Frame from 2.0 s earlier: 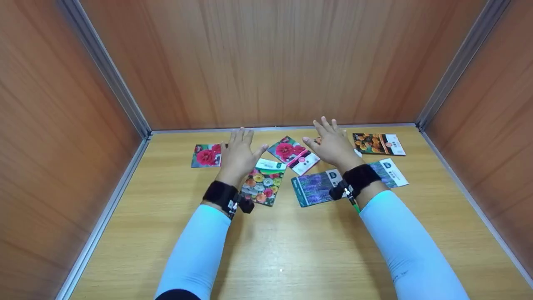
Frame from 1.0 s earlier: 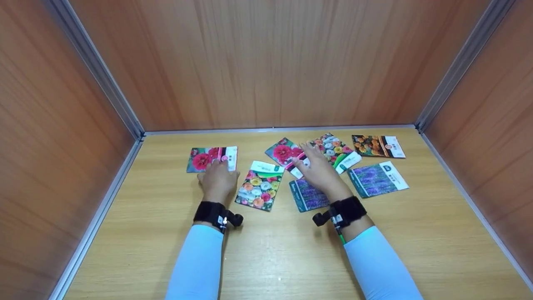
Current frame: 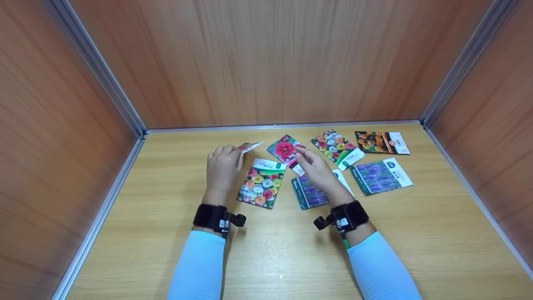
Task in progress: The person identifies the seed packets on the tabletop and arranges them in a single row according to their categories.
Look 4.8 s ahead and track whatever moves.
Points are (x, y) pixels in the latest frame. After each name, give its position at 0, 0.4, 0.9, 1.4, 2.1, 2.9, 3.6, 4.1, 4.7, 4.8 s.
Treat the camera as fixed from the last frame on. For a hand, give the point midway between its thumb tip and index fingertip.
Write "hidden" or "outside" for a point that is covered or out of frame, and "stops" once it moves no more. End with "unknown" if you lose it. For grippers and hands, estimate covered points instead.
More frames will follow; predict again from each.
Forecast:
pink flower seed packet: (247, 149) (262, 153) (283, 151) (292, 135) (287, 133) (282, 134) (268, 131) (226, 149) (209, 168) (209, 168)
left hand: (238, 154) (252, 155) (268, 157) (271, 160) (267, 154) (263, 154) (247, 150) (205, 159) (186, 180) (189, 178)
right hand: (292, 150) (287, 157) (294, 149) (300, 150) (297, 149) (295, 156) (296, 155) (294, 162) stops

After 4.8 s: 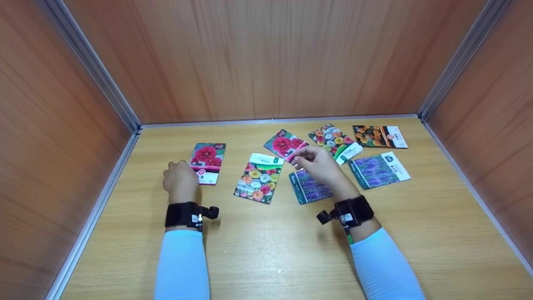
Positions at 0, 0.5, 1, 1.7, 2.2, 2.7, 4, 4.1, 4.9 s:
pink flower seed packet: (206, 163) (199, 163) (184, 163) (173, 163) stops
pink flower seed packet: (289, 149) (289, 149) (289, 149) (289, 149) (289, 149) (289, 149) (290, 149) (289, 149) (252, 151)
multicolored flower seed packet: (259, 178) (259, 178) (259, 178) (259, 178) (259, 178) (263, 180) (273, 195) stops
left hand: (185, 173) (205, 176) (190, 177) (175, 176) (201, 165) (248, 187) (278, 169) (284, 166) (251, 167)
right hand: (291, 159) (295, 166) (298, 176) (299, 176) (299, 174) (295, 175) (285, 182) stops

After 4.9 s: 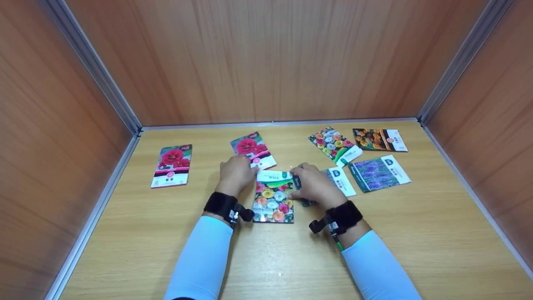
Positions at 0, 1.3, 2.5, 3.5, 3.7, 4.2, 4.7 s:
pink flower seed packet: (253, 152) (230, 162) (207, 163) stops
left hand: (251, 170) (232, 177) (207, 177) (211, 175) (209, 171) (195, 175) (195, 174)

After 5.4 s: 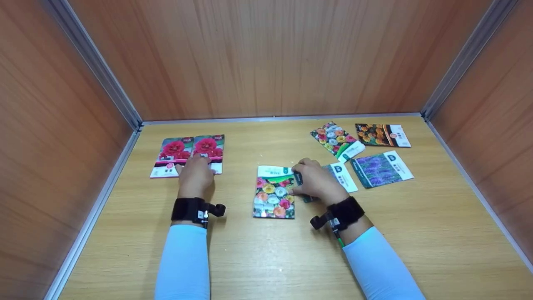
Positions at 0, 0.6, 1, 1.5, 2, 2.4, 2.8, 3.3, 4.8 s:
multicolored flower seed packet: (274, 192) (274, 192) (270, 187) (266, 172) (260, 169) (262, 163) (258, 158) (252, 155) (238, 154)
left hand: (209, 167) (213, 164) (258, 184) (260, 189) (260, 179) (257, 178) (252, 181) (253, 173) (243, 175)
right hand: (286, 181) (286, 181) (286, 179) (286, 183) (274, 192) (305, 164) (323, 160) (296, 170) (281, 188)

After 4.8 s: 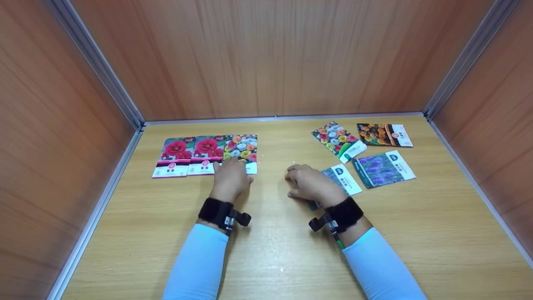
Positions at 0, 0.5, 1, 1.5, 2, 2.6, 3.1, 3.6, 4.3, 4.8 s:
multicolored flower seed packet: (339, 142) (339, 142) (339, 142) (339, 141) (315, 144) (296, 150) (291, 153) (283, 157) (276, 154) (275, 153)
right hand: (283, 188) (283, 187) (289, 180) (328, 169) (308, 172) (287, 174) (287, 174) (285, 178) stops

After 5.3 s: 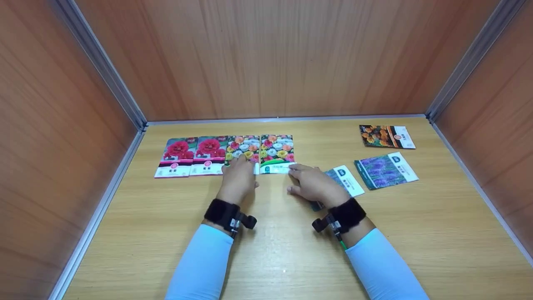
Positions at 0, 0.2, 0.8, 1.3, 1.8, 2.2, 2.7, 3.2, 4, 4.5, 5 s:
lavender seed packet: (332, 187) (332, 187) (332, 187) (332, 187) (332, 187) (332, 187) (329, 183) (327, 175) (320, 158) (315, 154) (312, 154)
left hand: (253, 178) (256, 175) (260, 181) (264, 179) stops

